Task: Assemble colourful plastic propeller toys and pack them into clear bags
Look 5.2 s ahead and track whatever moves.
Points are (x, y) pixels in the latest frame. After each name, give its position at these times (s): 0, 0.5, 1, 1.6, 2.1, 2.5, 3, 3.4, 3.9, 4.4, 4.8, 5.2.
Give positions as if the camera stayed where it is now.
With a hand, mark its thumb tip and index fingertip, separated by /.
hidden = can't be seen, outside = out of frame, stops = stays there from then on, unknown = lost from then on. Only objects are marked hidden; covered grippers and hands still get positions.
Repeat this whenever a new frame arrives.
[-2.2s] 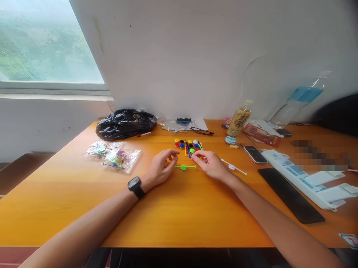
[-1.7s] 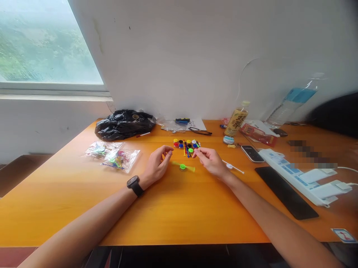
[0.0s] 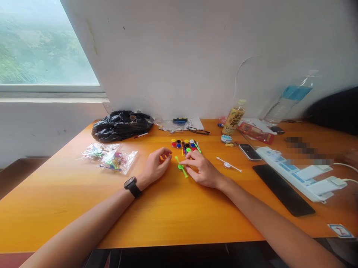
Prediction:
green plastic propeller toy: (181, 167) (180, 167) (184, 168) (199, 167) (211, 167) (221, 166) stops
left hand: (171, 156)/(172, 157) (172, 156)/(172, 156) (171, 156)/(172, 157) (171, 156)/(172, 157) (171, 156)/(172, 157) (171, 156)/(172, 157) (172, 156)/(173, 157) (172, 157)/(173, 158) (181, 169)/(186, 158) (182, 171)/(187, 157) (182, 170)/(188, 162) (182, 171)/(187, 165)
right hand: (187, 167)/(179, 167) (187, 169)/(179, 169) (188, 168)/(186, 170) (217, 163)/(214, 160) (197, 159)/(200, 160) (188, 157)/(192, 158) (187, 156)/(191, 159) (187, 156)/(190, 159) (184, 161)/(187, 161) (184, 167)/(186, 168) (186, 164)/(187, 164) (186, 162)/(185, 159)

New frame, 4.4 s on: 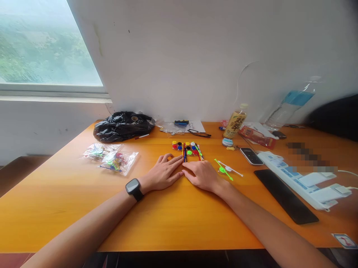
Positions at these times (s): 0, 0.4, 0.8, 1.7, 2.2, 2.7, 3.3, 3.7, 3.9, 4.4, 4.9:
blue plastic stick: (185, 154) (185, 154) (185, 157) (180, 169) (181, 169) (181, 168) (175, 153) (183, 151) (184, 150) (183, 150) (186, 153)
blue round plastic hub: (180, 148) (180, 148) (180, 148) (180, 148) (180, 148) (180, 148) (180, 148) (180, 148) (180, 148) (180, 148) (181, 158)
left hand: (183, 174)/(188, 159) (183, 173)/(189, 165) (183, 174)/(188, 168) (177, 168)/(180, 169) (179, 169)/(179, 171) (178, 169)/(177, 171) (179, 161)/(178, 164) (179, 166)/(179, 169) (179, 167)/(179, 171) (179, 168)/(179, 172) (177, 165)/(177, 162)
right hand: (185, 170)/(186, 171) (187, 166)/(188, 167) (187, 164)/(186, 161) (185, 168)/(184, 171) (184, 170)/(183, 171) (187, 165)/(186, 166) (181, 168)/(178, 167) (186, 162)/(186, 160) (186, 163)/(187, 161) (186, 162)/(188, 162) (187, 160)/(197, 169)

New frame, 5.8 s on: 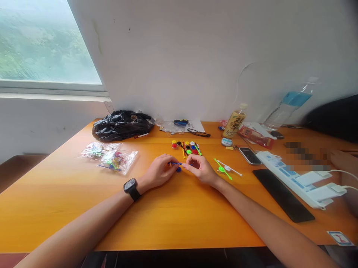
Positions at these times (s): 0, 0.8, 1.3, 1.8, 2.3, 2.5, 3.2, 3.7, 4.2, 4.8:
left hand: (178, 165)/(179, 168) (178, 171)/(180, 169) (180, 171)/(182, 171) (181, 172)/(180, 177) (181, 172)/(183, 163) (174, 161)/(177, 155) (172, 156)/(174, 155) (170, 156)/(173, 157) (169, 158)/(173, 157) (178, 189)/(179, 147)
right hand: (182, 165)/(190, 167) (181, 168)/(185, 170) (181, 167)/(185, 168) (181, 168)/(185, 168) (186, 157)/(187, 159) (188, 153)/(186, 162) (190, 153)/(192, 162) (188, 156)/(189, 164) (187, 162)/(187, 157) (181, 188)/(184, 146)

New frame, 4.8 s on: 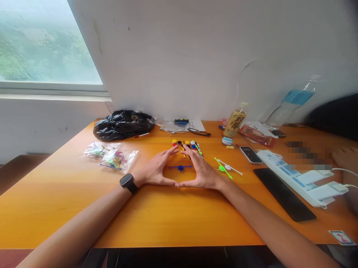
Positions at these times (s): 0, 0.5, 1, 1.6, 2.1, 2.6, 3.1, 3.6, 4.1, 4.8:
blue plastic stick: (180, 167) (180, 167) (180, 167) (180, 167) (180, 167) (182, 169) hidden hidden hidden (219, 167)
blue round plastic hub: (181, 168) (181, 168) (181, 168) (181, 168) (181, 168) (181, 168) hidden hidden hidden (218, 166)
left hand: (178, 187)/(179, 146) (179, 186)/(180, 147) (179, 186)/(181, 147) (179, 186)/(182, 148) (181, 183)/(182, 149) (181, 183)/(182, 150) (180, 183)/(182, 150) (181, 183)/(183, 153) (182, 183)/(184, 156) (183, 181)/(187, 156)
right hand: (181, 186)/(184, 145) (181, 186)/(184, 145) (182, 187)/(185, 145) (182, 187)/(184, 145) (182, 183)/(183, 146) (182, 182)/(175, 166) (189, 175)/(198, 175) (203, 159)/(209, 163) (189, 166)/(192, 167) (193, 162)/(194, 165)

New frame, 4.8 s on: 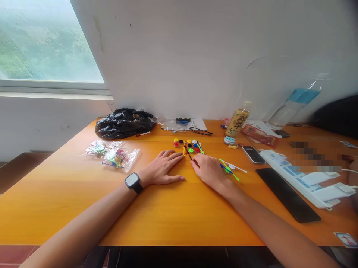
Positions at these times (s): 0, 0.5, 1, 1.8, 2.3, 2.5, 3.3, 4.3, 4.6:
black plastic stick: (189, 154) (188, 154) (186, 154) (187, 143) (185, 145) (185, 146) (187, 157) (183, 173) (179, 173)
black round plastic hub: (181, 141) (181, 141) (181, 141) (181, 141) (181, 141) (181, 142) (181, 152) (179, 172) (180, 172)
left hand: (185, 181)/(189, 155) (185, 178)/(188, 155) (186, 179)/(189, 156) (186, 179)/(189, 156) (186, 179)/(188, 158) (186, 180)/(188, 158) (182, 166)/(181, 148) (184, 179)/(187, 163) (185, 177)/(178, 176)
right hand: (195, 161)/(196, 165) (196, 162)/(196, 163) (195, 162)/(194, 163) (197, 152)/(191, 153) (186, 158)/(186, 154) (185, 159)/(186, 154) (186, 160)/(194, 168) (183, 168)/(198, 177) (182, 167)/(195, 176)

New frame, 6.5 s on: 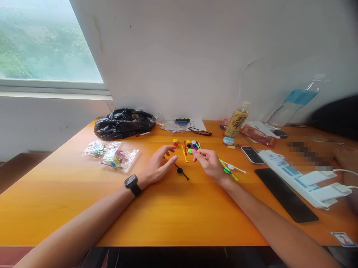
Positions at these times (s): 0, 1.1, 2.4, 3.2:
left hand: (177, 157)/(177, 150) (180, 163)/(181, 153) (172, 151)/(174, 156) (172, 150)/(175, 158)
right hand: (193, 151)/(195, 162) (190, 154)/(190, 161) (196, 157)/(184, 152) (195, 158)/(185, 155)

